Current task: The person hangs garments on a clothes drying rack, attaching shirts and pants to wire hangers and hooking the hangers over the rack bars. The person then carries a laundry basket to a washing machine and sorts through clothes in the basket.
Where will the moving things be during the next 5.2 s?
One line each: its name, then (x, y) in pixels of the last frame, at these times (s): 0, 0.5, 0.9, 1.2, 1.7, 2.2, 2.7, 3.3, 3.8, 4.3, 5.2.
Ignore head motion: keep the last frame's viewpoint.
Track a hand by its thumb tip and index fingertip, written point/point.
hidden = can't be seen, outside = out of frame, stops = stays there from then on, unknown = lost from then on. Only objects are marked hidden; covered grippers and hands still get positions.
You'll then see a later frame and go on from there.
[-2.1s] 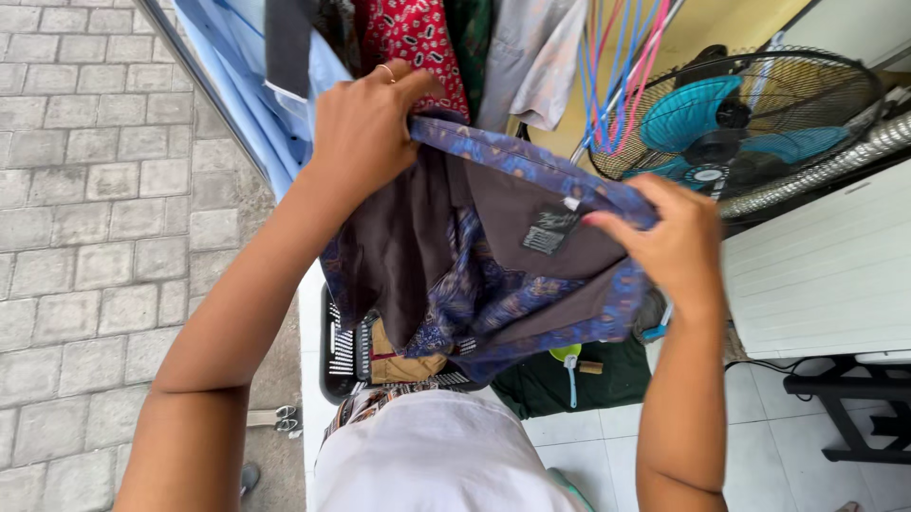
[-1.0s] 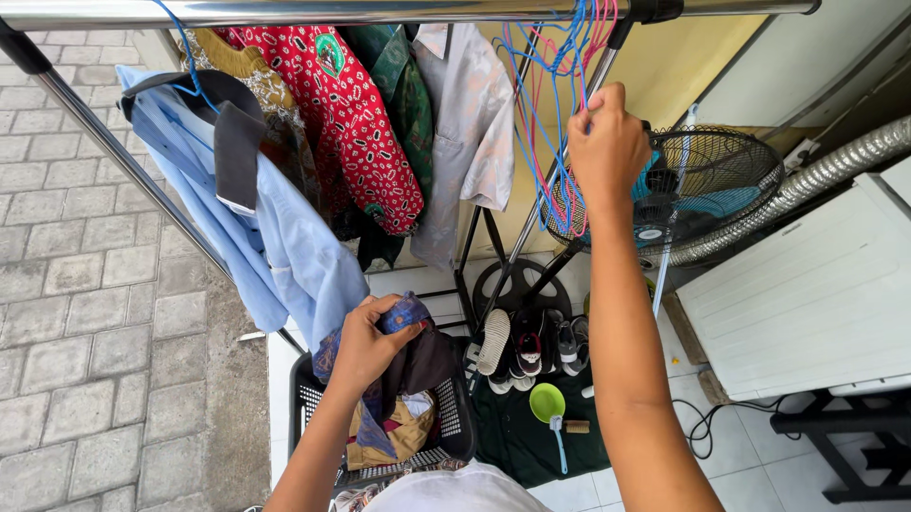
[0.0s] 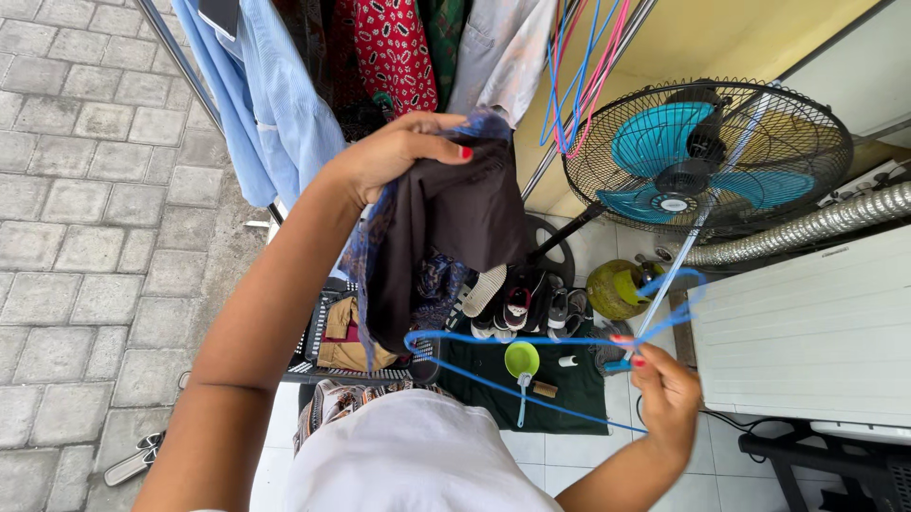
blue patterned batik shirt: (434, 220) (445, 261) (456, 282) (434, 261) (430, 270) (497, 268) (460, 266) (491, 260) (568, 241) (454, 96) (452, 114)
blue wire hanger: (569, 363) (562, 291) (607, 278) (534, 290) (486, 214) (478, 206) (503, 203) (599, 213) (682, 213) outside outside
left hand: (460, 156)/(489, 134) (545, 225)/(565, 203) (555, 262)/(583, 247) (469, 218)/(507, 212) (422, 179)/(440, 170) (434, 207)/(454, 193) (467, 195)/(467, 158) (464, 222)/(472, 193) (423, 171)/(427, 122) (353, 188)/(330, 121) (426, 160)/(427, 114)
right hand: (642, 361)/(639, 345) (588, 304)/(588, 288) (611, 282)/(607, 269) (556, 324)/(574, 271) (607, 260)/(599, 268) (537, 254)/(515, 249) (573, 245)/(588, 245) (660, 275)/(665, 273) (732, 303)/(734, 303) (539, 18)/(550, 28) (547, 7)/(551, 2)

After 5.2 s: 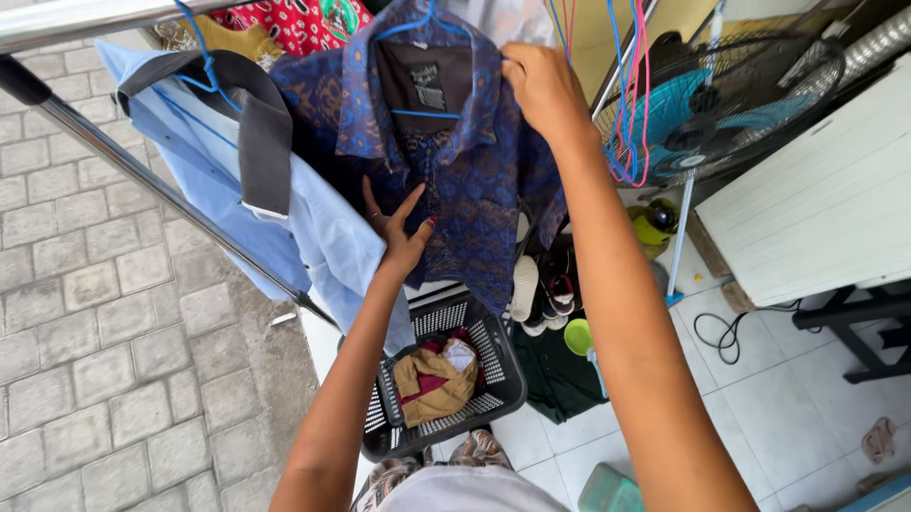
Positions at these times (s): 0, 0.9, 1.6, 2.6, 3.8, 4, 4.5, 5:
blue patterned batik shirt: (434, 156) (416, 167) (434, 163) stops
tan pants with white pockets: (434, 381) (434, 381) (434, 381) (434, 381) (515, 433) (518, 409) (561, 379) (492, 358)
blue wire hanger: (424, 64) (399, 70) hidden hidden hidden hidden (426, 91) (426, 91)
left hand: (438, 212)/(426, 175) (383, 204)/(324, 174) (474, 377)/(442, 335) (483, 445)/(472, 419) (551, 508)/(547, 503) (542, 469)/(547, 475) (525, 351)/(516, 345) (464, 334)/(463, 327)
right hand: (502, 59)/(503, 52) (482, 72)/(478, 56) (470, 357)/(457, 344) (504, 442)/(489, 420) (527, 416)/(517, 416) (547, 421)/(535, 406) (625, 354)/(619, 330) (582, 299)/(570, 284)

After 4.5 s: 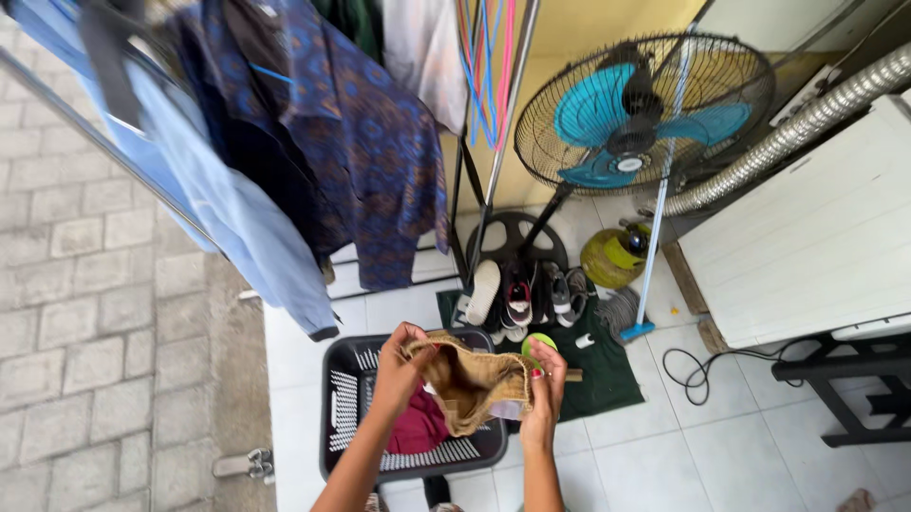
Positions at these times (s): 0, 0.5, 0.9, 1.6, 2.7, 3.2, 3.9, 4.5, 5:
tan pants with white pockets: (470, 384) (406, 347) (399, 344) (418, 315) (441, 303) (446, 299) (433, 299) (445, 297) (442, 316)
blue wire hanger: hidden (494, 15) (494, 15) (506, 56) (517, 42) (490, 37) (507, 31) (538, 1) (540, 221)
left hand: (438, 349)/(430, 341) (365, 314)/(368, 308) (378, 315)/(358, 296) (401, 306)/(384, 281) (419, 286)/(408, 257) (424, 284)/(411, 255) (409, 278)/(395, 251) (406, 268)/(412, 247) (435, 263)/(422, 252)
right hand: (535, 368)/(539, 344) (490, 299)/(483, 282) (492, 100)/(515, 75) (515, 133)/(530, 101) (531, 112)/(550, 131) (477, 141)/(491, 148) (496, 26)/outside outside (563, 251)/(579, 220)

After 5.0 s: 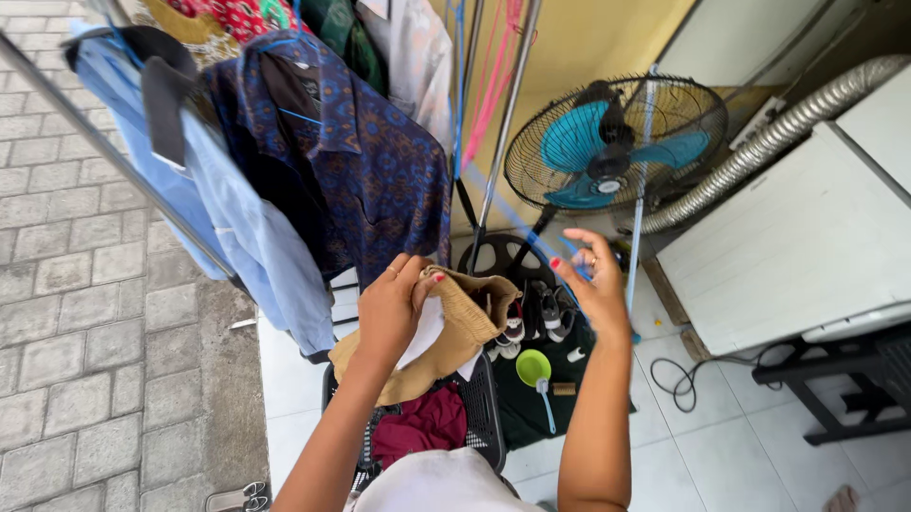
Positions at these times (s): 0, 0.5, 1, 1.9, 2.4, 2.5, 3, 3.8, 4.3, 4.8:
blue patterned batik shirt: (349, 156) (349, 156) (349, 156) (349, 156) (349, 156) (349, 156) (349, 156) (349, 156) (349, 156) (332, 165)
tan pants with white pockets: (444, 330) (489, 321) (443, 310) (454, 328) (501, 271) (470, 285) (463, 326) (514, 345) (512, 328) (506, 295)
blue wire hanger: (534, 235) (476, 300) (410, 302) (420, 335) (399, 337) (411, 337) (410, 356) (488, 262) (521, 233) (522, 190)
left hand: (441, 276)/(428, 267) (454, 273)/(462, 260) (413, 255)/(396, 244) (408, 277)/(426, 278) (396, 274)/(417, 282) (402, 275)/(427, 287) (353, 254)/(383, 269) (481, 327)/(430, 260) (551, 345)/(537, 342) (418, 171)/(413, 127)
right hand: (554, 263)/(567, 235) (525, 331)/(523, 329) (469, 363)/(463, 334) (479, 315)/(489, 303) (571, 253)/(611, 227) (525, 250)/(560, 221) (498, 259)/(516, 211) (564, 261)/(554, 259) (583, 262)/(572, 250) (580, 220)/(576, 191)

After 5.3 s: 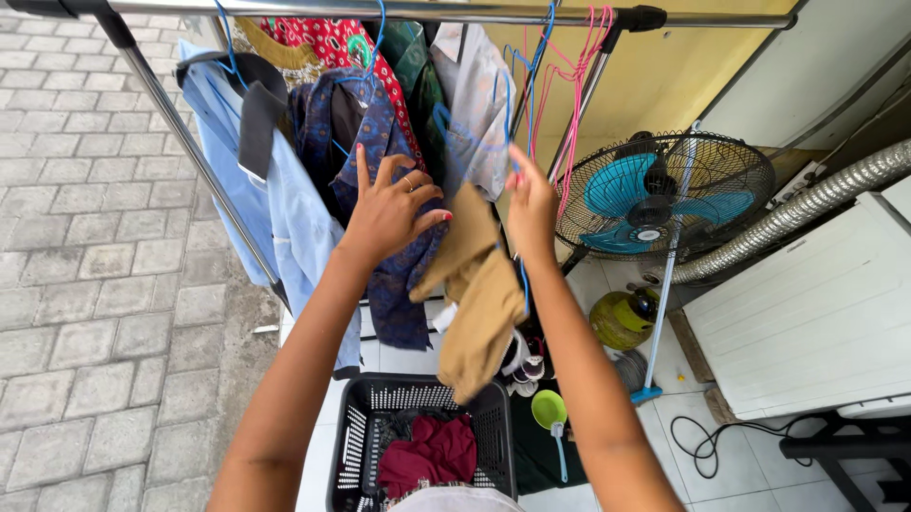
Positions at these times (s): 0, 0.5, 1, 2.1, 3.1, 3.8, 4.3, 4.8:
blue patterned batik shirt: (370, 185) (366, 184) (404, 178) stops
tan pants with white pockets: (473, 292) (463, 225) (483, 235) stops
maroon pants: (428, 454) (428, 454) (428, 454) (441, 452) (467, 417) (415, 347) (432, 334) (432, 317)
blue wire hanger: (487, 164) (438, 94) hidden hidden (468, 107) stops
blue wire hanger: (530, 92) (530, 92) (530, 92) (530, 92) (530, 92) (548, 120) (567, 109) (595, 114)
left hand: (449, 219)/(437, 198) (470, 231)/(453, 182) (456, 404)/(467, 379) (399, 499)/outside (444, 425)/(458, 406) (435, 340)/(427, 341) (448, 315)/(441, 318) (452, 321)/(445, 321)
right hand: (521, 170)/(512, 143) (482, 92)/(466, 60) (516, 374)/(520, 361) (416, 497)/(429, 497) (470, 417)/(495, 378) (518, 122)/(533, 120) (537, 122)/(545, 129) (583, 116)/(587, 123)

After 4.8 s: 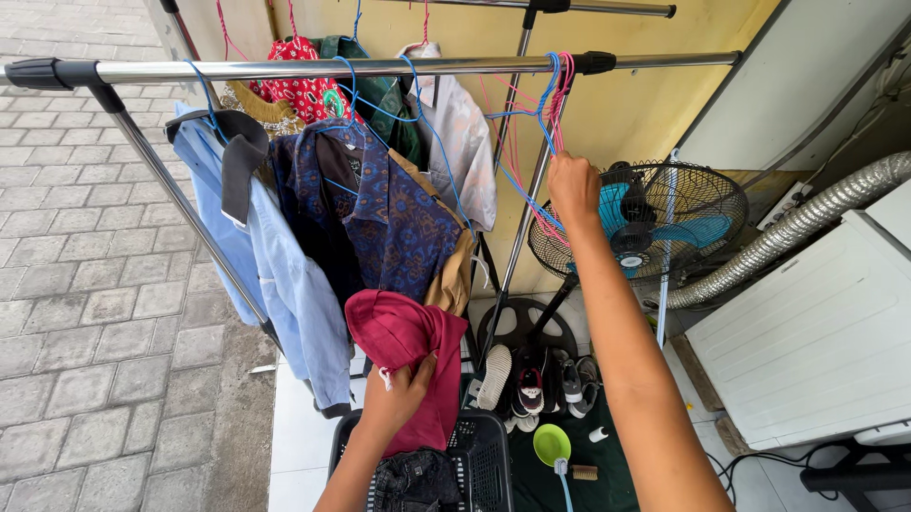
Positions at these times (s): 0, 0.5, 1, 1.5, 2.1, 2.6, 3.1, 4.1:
maroon pants: (410, 356) (416, 375) (418, 377) (415, 350) (461, 375) (458, 389) (472, 348) (583, 358)
blue wire hanger: (538, 156) (538, 154) (529, 142) (545, 304) (443, 360) (443, 383) (404, 377) (425, 423)
left hand: (431, 359)/(424, 359) (437, 356)/(430, 353) (443, 354)/(435, 350) (444, 340)/(430, 341) (470, 375)/(480, 331) (461, 351)/(477, 346) (388, 347)/(355, 297) (386, 346)/(400, 349)
right hand: (552, 153)/(558, 159) (549, 148)/(558, 143) (541, 121)/(544, 116) (559, 270)/(560, 259) (485, 386)/(487, 378) (490, 393)/(487, 336) (510, 316)/(517, 314) (718, 241)/(720, 214)

